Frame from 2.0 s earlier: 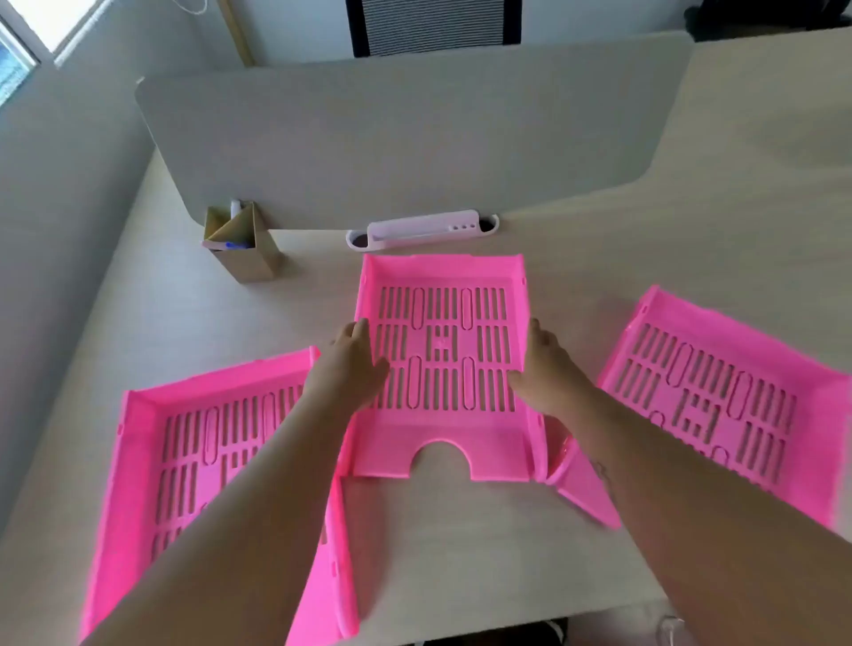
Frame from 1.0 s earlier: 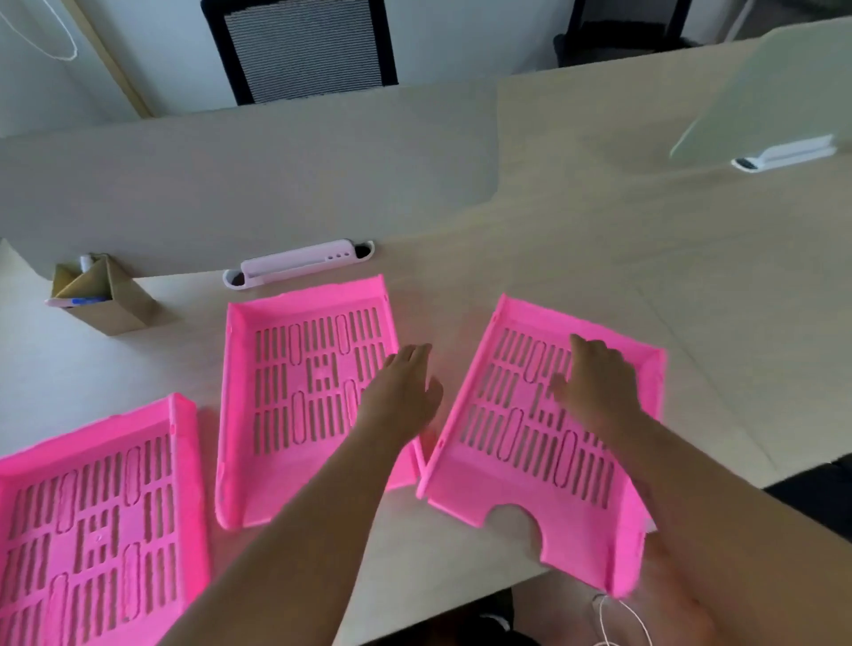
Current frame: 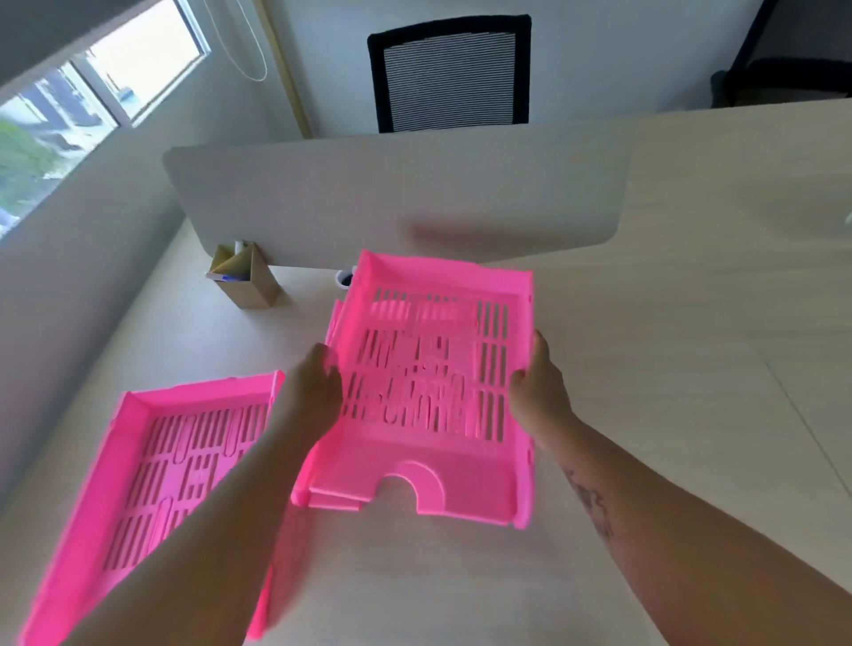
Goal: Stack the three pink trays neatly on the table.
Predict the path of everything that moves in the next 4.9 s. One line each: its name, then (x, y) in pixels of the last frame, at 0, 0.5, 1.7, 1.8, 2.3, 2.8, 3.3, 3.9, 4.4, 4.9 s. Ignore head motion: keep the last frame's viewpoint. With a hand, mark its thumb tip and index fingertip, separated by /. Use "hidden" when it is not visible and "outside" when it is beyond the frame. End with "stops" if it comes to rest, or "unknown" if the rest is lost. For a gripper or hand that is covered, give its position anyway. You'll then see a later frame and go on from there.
pink plastic tray: (426, 380) (390, 369) (401, 385) stops
pink plastic tray: (184, 486) (184, 486) (184, 486) (184, 486) (175, 486) (214, 376) (393, 356) (399, 356) (397, 345) (394, 344)
left hand: (328, 363)/(334, 363) (303, 369)/(306, 381) (79, 517)/(58, 510) (57, 544)/(33, 537) (26, 578)/(42, 577) (56, 447)/(75, 467) (271, 406)/(283, 430) (283, 405)/(293, 432) (286, 395)/(295, 417) (305, 435)/(299, 427)
right hand: (521, 371)/(532, 330) (473, 364)/(491, 322) (213, 436)/(226, 390) (209, 461)/(230, 409) (246, 504)/(268, 458) (295, 396)/(319, 346) (489, 370)/(477, 347) (489, 364)/(481, 340) (487, 356)/(489, 330) (480, 387)/(476, 369)

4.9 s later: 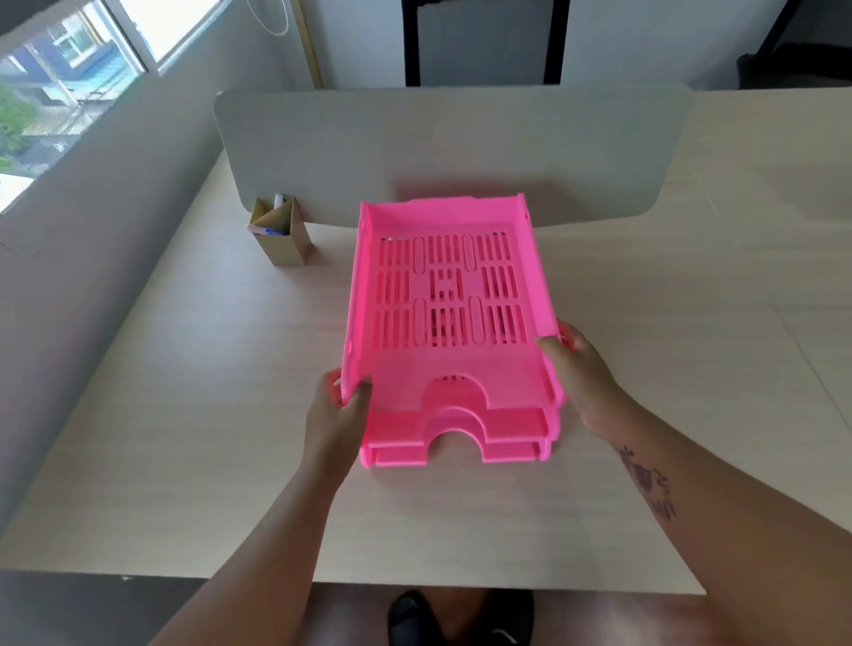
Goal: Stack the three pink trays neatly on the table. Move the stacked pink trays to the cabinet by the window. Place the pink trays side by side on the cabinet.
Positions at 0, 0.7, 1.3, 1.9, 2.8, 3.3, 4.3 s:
pink plastic tray: (451, 366) (454, 369) (342, 399) outside hidden hidden hidden
pink plastic tray: (450, 336) (452, 338) (317, 370) outside hidden hidden hidden
pink plastic tray: (447, 298) (447, 296) (285, 334) outside hidden hidden hidden
left hand: (368, 379)/(356, 374) (365, 373)/(382, 377) (252, 481)/(266, 468) unknown
right hand: (537, 339)/(530, 324) (534, 360)/(521, 370) (419, 343)/(409, 351) outside unknown

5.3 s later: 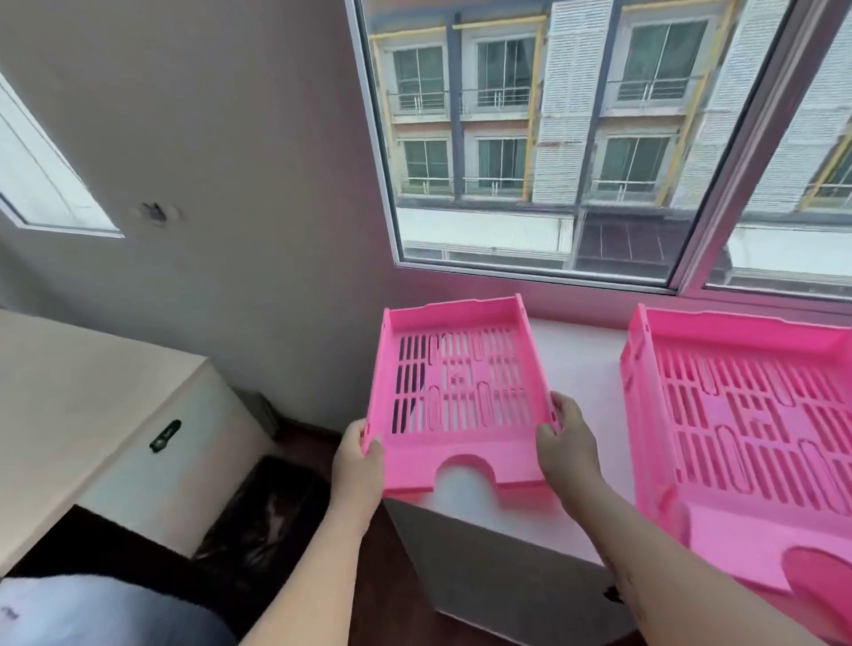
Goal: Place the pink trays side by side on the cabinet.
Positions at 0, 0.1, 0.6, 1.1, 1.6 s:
pink plastic tray: (756, 429) (756, 429) (756, 429) (760, 435) (710, 391)
left hand: (375, 444)/(382, 426) (380, 439)/(378, 426) (527, 340)/(508, 325) (651, 405)/(653, 424) (611, 362)/(622, 378)
right hand: (551, 429)/(548, 394) (547, 430)/(549, 396) (675, 344)/(674, 329) outside outside/(837, 384)

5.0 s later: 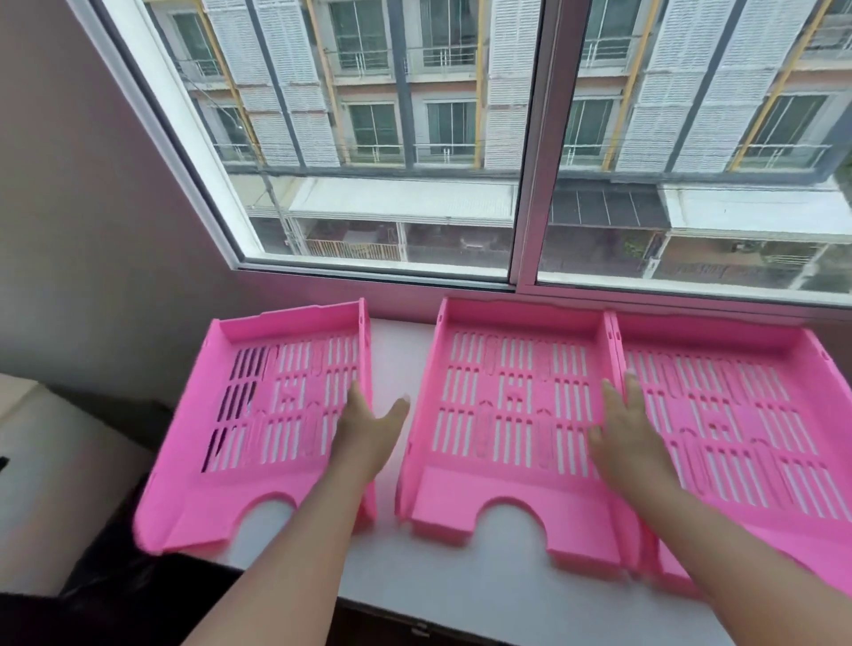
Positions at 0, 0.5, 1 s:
pink plastic tray: (277, 410) (333, 385) (341, 391)
left hand: (409, 399)/(355, 376) (430, 423)/(410, 375) (438, 413)/(408, 374)

